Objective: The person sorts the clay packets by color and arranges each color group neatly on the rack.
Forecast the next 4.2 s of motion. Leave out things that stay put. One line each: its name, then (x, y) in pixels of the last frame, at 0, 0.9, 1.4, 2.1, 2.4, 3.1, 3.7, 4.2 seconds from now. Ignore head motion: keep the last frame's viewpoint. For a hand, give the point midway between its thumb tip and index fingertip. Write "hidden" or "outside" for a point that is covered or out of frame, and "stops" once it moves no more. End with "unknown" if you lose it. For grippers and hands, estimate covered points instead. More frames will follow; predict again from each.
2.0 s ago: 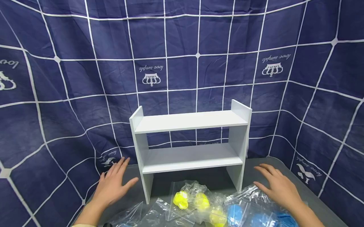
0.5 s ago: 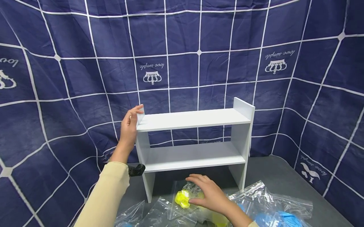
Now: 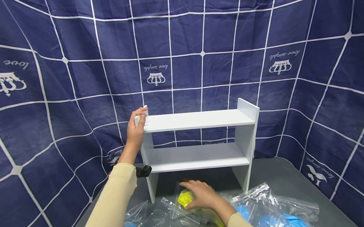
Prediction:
yellow clay packet in clear bag: (185, 199) (184, 202) (184, 199) (189, 195) (191, 175) (220, 110) stops
right hand: (179, 199) (181, 207) (180, 202) (186, 198) (190, 176) (220, 109) stops

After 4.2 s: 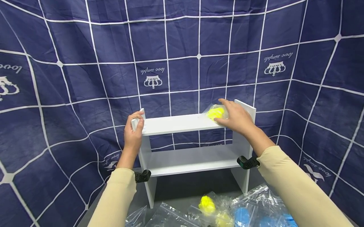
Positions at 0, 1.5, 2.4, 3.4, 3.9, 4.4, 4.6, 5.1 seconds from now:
yellow clay packet in clear bag: (207, 205) (207, 205) (207, 205) (204, 204) (204, 203) (200, 199) (200, 197) (197, 184)
right hand: (216, 109) (197, 184) (204, 204) (204, 207) (204, 206) (200, 201) (199, 200) (198, 184)

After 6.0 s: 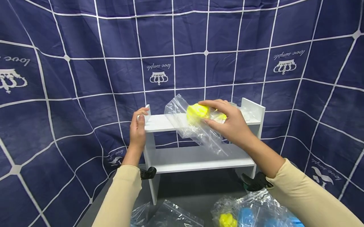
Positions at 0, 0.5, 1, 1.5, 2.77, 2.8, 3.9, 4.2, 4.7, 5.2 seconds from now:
yellow clay packet in clear bag: (197, 113) (200, 105) (203, 112) (200, 112) stops
yellow clay packet in clear bag: (228, 221) (228, 221) (228, 221) (228, 221) (228, 221) (228, 221) (227, 220) (226, 220) (226, 219) (221, 212)
right hand: (200, 112) (201, 102) (203, 109) (203, 106) (215, 191) (216, 194) (225, 224) (222, 225) (223, 225) (219, 215)

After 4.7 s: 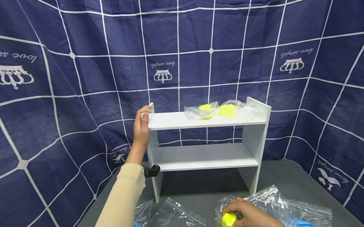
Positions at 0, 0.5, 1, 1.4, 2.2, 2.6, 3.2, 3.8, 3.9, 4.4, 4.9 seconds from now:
yellow clay packet in clear bag: (229, 219) (224, 212) (219, 194) (200, 173) (176, 110) (174, 110) (175, 116) stops
right hand: (226, 225) (222, 215) (215, 195) (198, 174) (173, 108) (172, 107) (172, 113) (184, 115) (186, 117) (201, 144) (215, 180)

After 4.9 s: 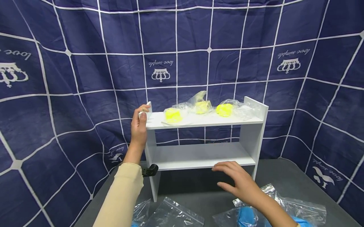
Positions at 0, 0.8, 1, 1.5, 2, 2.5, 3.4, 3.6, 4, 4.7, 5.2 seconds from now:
blue clay packet in clear bag: (247, 216) (247, 216) (245, 217) (246, 218) (246, 219) (242, 211) (230, 149) (229, 147) (229, 149) stops
right hand: (213, 179) (243, 215) (244, 220) (242, 222) (242, 223) (240, 214) (230, 150) (228, 147) (229, 148) (231, 151) (242, 165)

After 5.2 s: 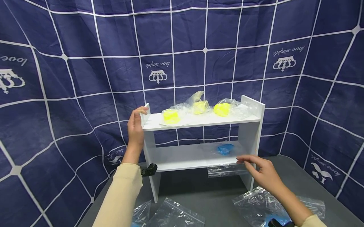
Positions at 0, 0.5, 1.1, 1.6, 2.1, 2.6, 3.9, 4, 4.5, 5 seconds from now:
blue clay packet in clear bag: (274, 220) (274, 220) (275, 220) (275, 221) (274, 220) (269, 219) (231, 182) (227, 172) (217, 150) (214, 155)
right hand: (241, 163) (254, 199) outside outside (269, 226) (264, 226) (226, 182) (223, 173) (213, 150) (210, 154)

